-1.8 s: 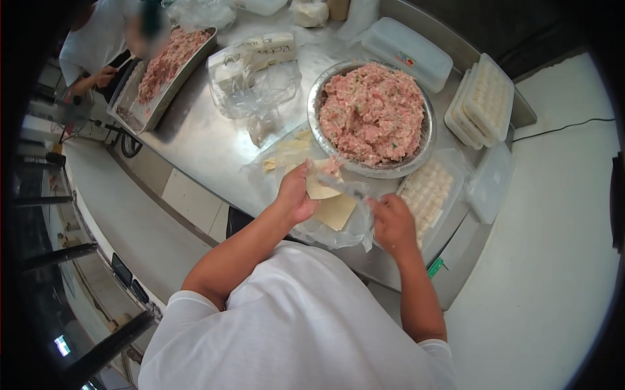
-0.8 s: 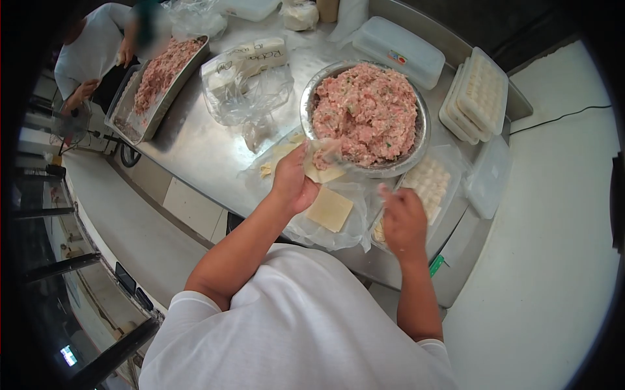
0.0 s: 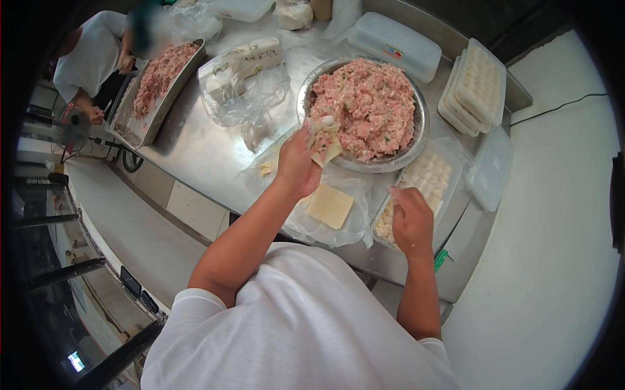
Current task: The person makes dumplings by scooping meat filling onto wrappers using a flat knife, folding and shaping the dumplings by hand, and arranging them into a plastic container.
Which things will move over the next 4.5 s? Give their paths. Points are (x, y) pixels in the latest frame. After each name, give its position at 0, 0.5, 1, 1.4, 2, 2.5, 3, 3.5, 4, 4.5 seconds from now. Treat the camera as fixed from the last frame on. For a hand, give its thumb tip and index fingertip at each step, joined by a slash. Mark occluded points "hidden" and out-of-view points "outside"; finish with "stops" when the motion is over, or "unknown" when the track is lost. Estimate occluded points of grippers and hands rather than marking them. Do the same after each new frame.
flat metal knife: (374, 180) (394, 169) (367, 177) (388, 208) (440, 235) (457, 259) (444, 201) (373, 161) (370, 160) (372, 186)
dumpling wrapper: (324, 141) (321, 124) (334, 150) (352, 184) (398, 234) (413, 232) hidden hidden hidden hidden
dumpling wrapper: hidden hidden hidden hidden hidden hidden (334, 204) (337, 205) (337, 207) (323, 178)
left hand: (305, 121)/(325, 120) (295, 105)/(320, 99) (317, 127)/(338, 119) (355, 185)/(360, 170) (412, 232)/(420, 217) (407, 233)/(416, 227) (392, 232)/(410, 229) (331, 222)/(338, 215) (332, 214)/(340, 206) (306, 153)/(328, 152)
right hand: (402, 201)/(396, 185) (412, 196)/(409, 180) (398, 206)/(393, 188) (419, 231)/(413, 219) (410, 234)/(406, 226) (432, 259)/(432, 254) (441, 228)/(444, 217) (398, 169)/(388, 162) (392, 167)/(383, 159) (396, 199)/(391, 188)

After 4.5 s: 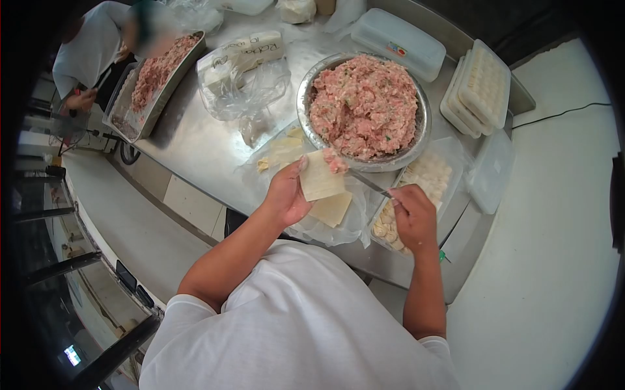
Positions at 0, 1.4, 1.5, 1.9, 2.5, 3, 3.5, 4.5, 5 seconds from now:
flat metal knife: (371, 185) (357, 173) (368, 177) (370, 138) (356, 168) (419, 223) (437, 236) (421, 189) (367, 157)
dumpling wrapper: (321, 175) (320, 148) (316, 142) (296, 141) (324, 151) (343, 169) (400, 234) hidden hidden
left hand: (305, 149)/(327, 149) (297, 127)/(323, 125) (286, 122)/(316, 116) (263, 120)/(293, 111) (296, 123)/(325, 121) (353, 176)/(349, 162) (405, 233)/(415, 221) (373, 222)/(393, 215) (327, 217)/(330, 211)
right hand: (396, 199)/(391, 188) (386, 198)/(381, 183) (390, 201)/(384, 185) (398, 162)/(394, 151) (390, 195)/(386, 181) (429, 231)/(431, 222) (405, 235)/(399, 228) (427, 208)/(427, 191) (395, 169)/(385, 162)

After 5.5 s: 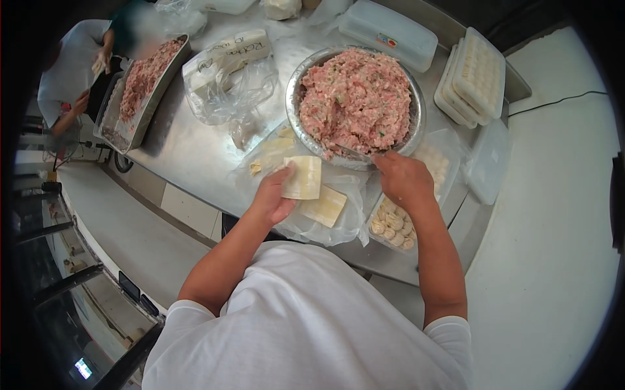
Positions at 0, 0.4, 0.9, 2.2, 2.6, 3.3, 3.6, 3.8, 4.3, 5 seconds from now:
flat metal knife: (356, 155) (344, 185) (366, 159) (343, 197) (412, 210) (422, 234) (463, 233) (457, 233) (433, 195) (370, 164)
dumpling wrapper: (302, 177) (319, 173) (315, 169) (313, 178) (341, 181) (381, 243) (391, 227) (391, 221) hidden hidden
dumpling wrapper: (324, 206) (324, 206) (324, 206) (324, 206) (324, 206) (324, 206) (324, 206) (324, 206) (324, 206) (316, 193)
left hand: (284, 157)/(301, 155) (306, 154)/(317, 155) (299, 150)/(311, 148) (316, 182)/(317, 157) (348, 187)/(349, 174) (373, 242)/(389, 235) (381, 228)/(396, 220) (378, 216)/(396, 210) (371, 223)/(391, 217) (319, 195)/(322, 187)
right hand: (389, 166)/(379, 157) (381, 203)/(368, 193) (400, 170)/(389, 162) (381, 222)/(374, 209) (413, 225)/(416, 218) (391, 241)/(390, 236) (433, 237)/(433, 234) (431, 236)/(431, 234) (427, 219)/(433, 206) (400, 169)/(394, 161)

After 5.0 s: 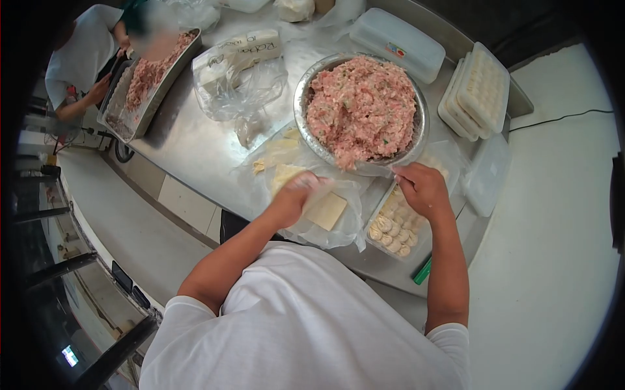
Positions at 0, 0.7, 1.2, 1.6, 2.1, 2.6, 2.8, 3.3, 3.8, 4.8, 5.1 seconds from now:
flat metal knife: (373, 170) (351, 188) (346, 169) (379, 139) (346, 170) (396, 223) (427, 217) (448, 244) (456, 253) (372, 161) (379, 157)
dumpling wrapper: (318, 195) (324, 163) (315, 156) (298, 144) (315, 156) (338, 181) (360, 190) (404, 252) (421, 230) hidden hidden
left hand: (321, 198)/(324, 190) (305, 141)/(325, 139) (294, 135)/(314, 134) (273, 125)/(293, 121) (294, 129)/(317, 124) (346, 187)/(345, 171) (380, 193)/(378, 189) (402, 251)/(418, 246) (414, 233)/(420, 227) (323, 225)/(329, 220) (319, 199)/(327, 190)
right hand: (402, 176)/(396, 168) (381, 213)/(375, 198) (378, 200)/(370, 183) (407, 153)/(401, 145) (380, 199)/(377, 186) (411, 238)/(413, 226) (399, 238)/(400, 236) (412, 252)/(410, 245) (430, 254)/(431, 251) (402, 173)/(390, 164) (408, 173)/(399, 160)

